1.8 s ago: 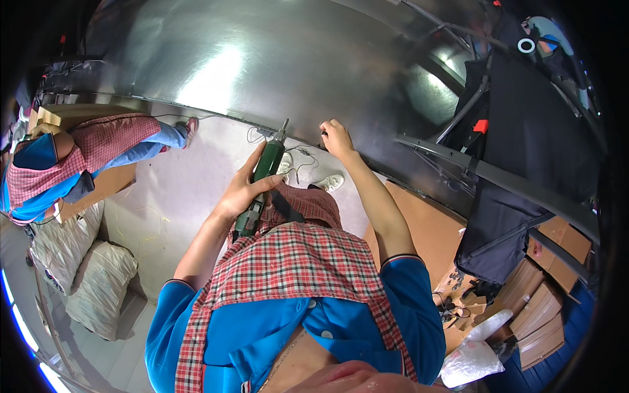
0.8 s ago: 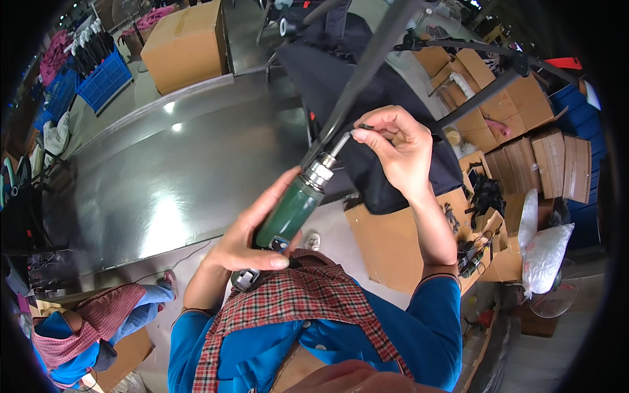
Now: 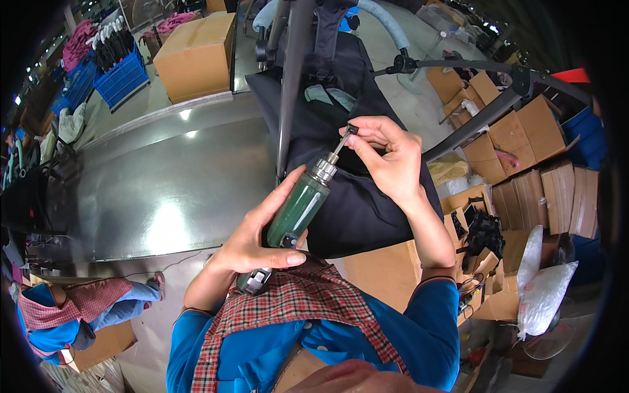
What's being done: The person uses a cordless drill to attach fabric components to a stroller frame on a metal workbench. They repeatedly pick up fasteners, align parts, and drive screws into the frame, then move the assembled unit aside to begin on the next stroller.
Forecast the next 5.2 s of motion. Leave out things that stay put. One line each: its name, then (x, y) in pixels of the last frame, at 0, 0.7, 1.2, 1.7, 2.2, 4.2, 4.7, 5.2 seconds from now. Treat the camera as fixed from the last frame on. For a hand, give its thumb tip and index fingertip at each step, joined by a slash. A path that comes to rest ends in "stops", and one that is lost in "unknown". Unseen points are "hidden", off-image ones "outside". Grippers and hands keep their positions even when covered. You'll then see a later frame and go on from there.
green electric screwdriver: (298, 211) (276, 202) (235, 198) (214, 186) (224, 157) (243, 242) (224, 261) (233, 229)
black fabric stroller: (339, 123) (339, 123) (339, 129) (280, 87) (271, 83) (338, 111) (140, 142) (64, 169)
small black clip with screw: (352, 130) (346, 127) (285, 101) (233, 86) (248, 44) hidden hidden hidden
left hand: (303, 261)/(297, 171) (244, 241)/(299, 165) (208, 255)/(254, 149) (198, 246)/(223, 141) (225, 206)/(223, 110) (237, 224)/(239, 218) (221, 241)/(228, 244) (237, 227)/(237, 224)
right hand: (351, 137)/(351, 122) (348, 133)/(350, 122) (327, 124)/(353, 113) outside (285, 9)/outside (389, 117)/(383, 109) (198, 144)/(203, 127) (251, 136)/(252, 135)

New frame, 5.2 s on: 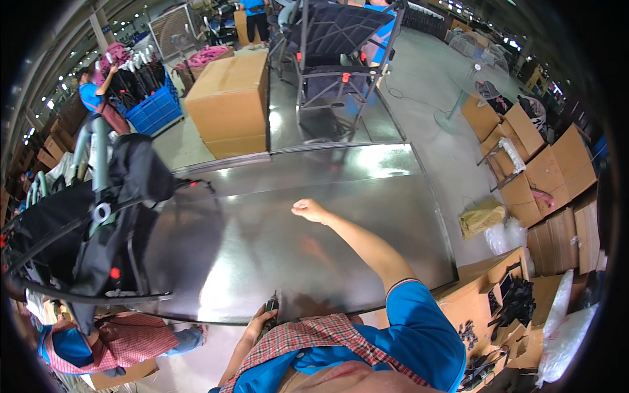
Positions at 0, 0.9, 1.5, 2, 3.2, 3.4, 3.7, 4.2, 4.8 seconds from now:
green electric screwdriver: (269, 312) (285, 317) (294, 310) (349, 329) (378, 360) (351, 362) (325, 359) (327, 350) (311, 349)
black fabric stroller: (334, 49) (344, 63) (395, 205) (372, 218) stops
small black clip with screw: hidden hidden hidden hidden (426, 300) (394, 301) (367, 299) (366, 286) (332, 281)
left hand: (274, 313)/(273, 305) (297, 316)/(274, 316) (302, 320)/(293, 303) (352, 341)/(350, 317) (378, 392)/(383, 334) (355, 391)/(355, 333) (332, 388)/(330, 331) (337, 379)/(330, 321) (327, 379)/(299, 310)
right hand: (287, 212)/(288, 208) (339, 102)/(342, 109) (352, 265)/(365, 252) (446, 320)/(454, 313) (428, 295)/(427, 297) (395, 295)/(394, 299) (368, 291)/(367, 296) (365, 280)/(366, 286) (313, 228)/(321, 198)

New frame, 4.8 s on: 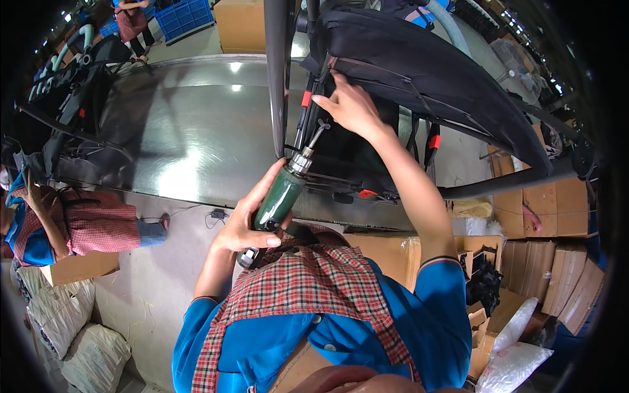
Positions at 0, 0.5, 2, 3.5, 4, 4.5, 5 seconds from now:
green electric screwdriver: (278, 201) (288, 208) (305, 170) (312, 139) (313, 180) (387, 253) (416, 277)
black fabric stroller: (383, 93) (386, 99) (387, 100) (388, 89) (386, 114) stops
small black clip with screw: (324, 125) (335, 136) (321, 89) hidden hidden hidden hidden
left hand: (285, 242)/(279, 159) (292, 246)/(292, 170) (329, 186)/(299, 136) (329, 151)/(303, 110) (323, 206)/(315, 146) (383, 270)/(397, 229) (419, 293)/(418, 259)
right hand: (317, 97)/(332, 78) (309, 95)/(330, 91) (316, 87)/(320, 90) (321, 79)/(320, 89) (323, 175)/(324, 173) (427, 280)/(431, 278) (442, 286)/(441, 287)

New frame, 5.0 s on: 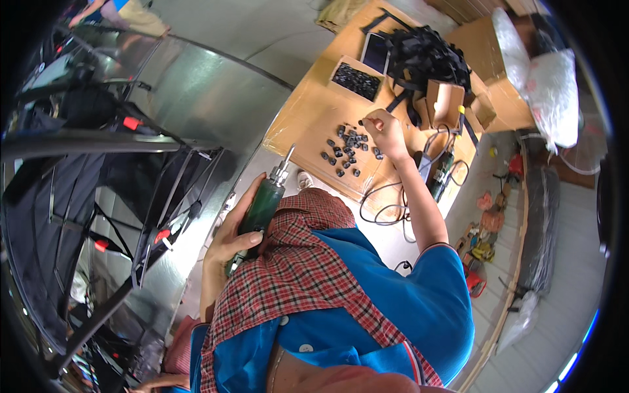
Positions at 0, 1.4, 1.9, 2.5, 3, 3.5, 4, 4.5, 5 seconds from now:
green electric screwdriver: (260, 211) (164, 259) (163, 251) (141, 206) (147, 182) (147, 176) (149, 173) (148, 173) (153, 161)
black fabric stroller: (98, 187) (98, 187) (100, 178) (103, 164) (102, 168) (101, 168) stops
small black clip with screw: (362, 122) (130, 179) (126, 181) (106, 143) (122, 124) hidden hidden hidden hidden
left hand: (262, 239)/(262, 177) (171, 295)/(150, 212) (171, 280)/(146, 213) (148, 218)/(131, 177) (161, 178)/(132, 162) (163, 173)/(131, 159) (164, 169)/(132, 157) (164, 168)/(132, 156) (168, 161)/(136, 150)
right hand: (364, 123)/(365, 123) (135, 90)/(132, 83) (139, 114)/(135, 112) (131, 116)/(136, 100) (125, 120)/(122, 112) (129, 120)/(120, 111) (135, 113)/(145, 105) (133, 116)/(122, 113) (128, 111)/(130, 109)

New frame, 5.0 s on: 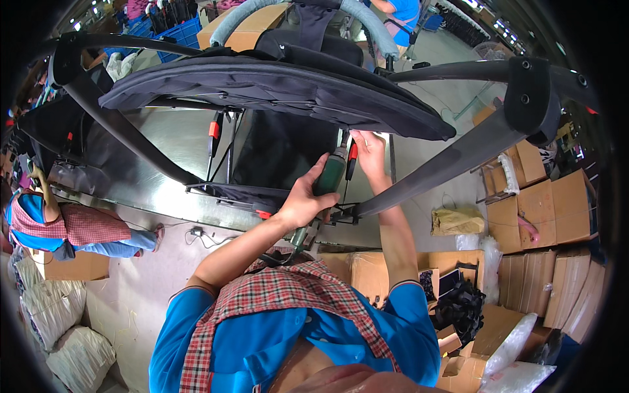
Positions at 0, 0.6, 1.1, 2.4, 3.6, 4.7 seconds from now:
green electric screwdriver: (327, 181) (145, 250) (202, 158) (255, 280) (267, 298) (244, 318)
black fabric stroller: (290, 113) (282, 117) (279, 109) (281, 165) stops
left hand: (338, 199)/(327, 156) (135, 266)/(159, 242) (217, 121)/(223, 143) (262, 288)/(262, 266) (277, 310)/(279, 280) (232, 359)/(270, 284)
right hand: (352, 130)/(352, 130) (362, 151)/(356, 147) (365, 139)/(358, 143) (391, 307)/(392, 306) (393, 312)/(394, 311) (343, 275)/(343, 276)

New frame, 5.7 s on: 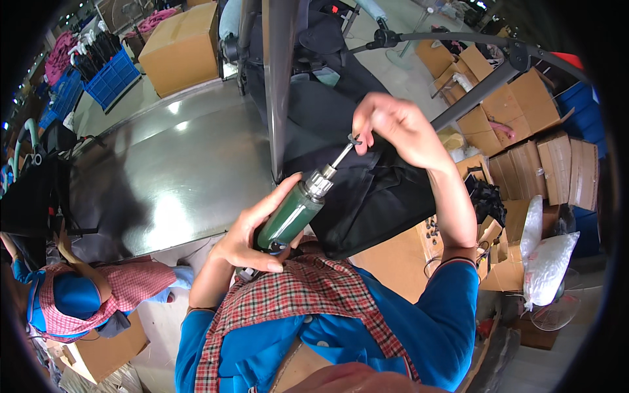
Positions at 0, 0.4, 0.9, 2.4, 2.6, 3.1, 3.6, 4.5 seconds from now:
green electric screwdriver: (290, 218) (270, 227) (253, 225) (261, 163) (266, 154) (283, 149) (250, 182) (271, 265)
black fabric stroller: (334, 123) (339, 118) (343, 100) (319, 88) (319, 88) (325, 85) (352, 110) (184, 147)
small black clip with screw: (354, 140) (315, 138) (282, 134) (275, 40) (294, 24) (300, 10) hidden hidden
left hand: (283, 272)/(293, 176) (258, 281)/(265, 172) (248, 277)/(249, 173) (290, 214)/(246, 115) (298, 206)/(254, 102) (305, 199)/(270, 89) (259, 193)/(230, 142) (268, 249)/(266, 246)
right hand: (364, 121)/(358, 129) (366, 119)/(382, 97) (398, 69)/(398, 52) (300, 12)/outside (314, 8)/outside (319, 15)/outside (469, 52)/(472, 35) (210, 114)/(240, 3)

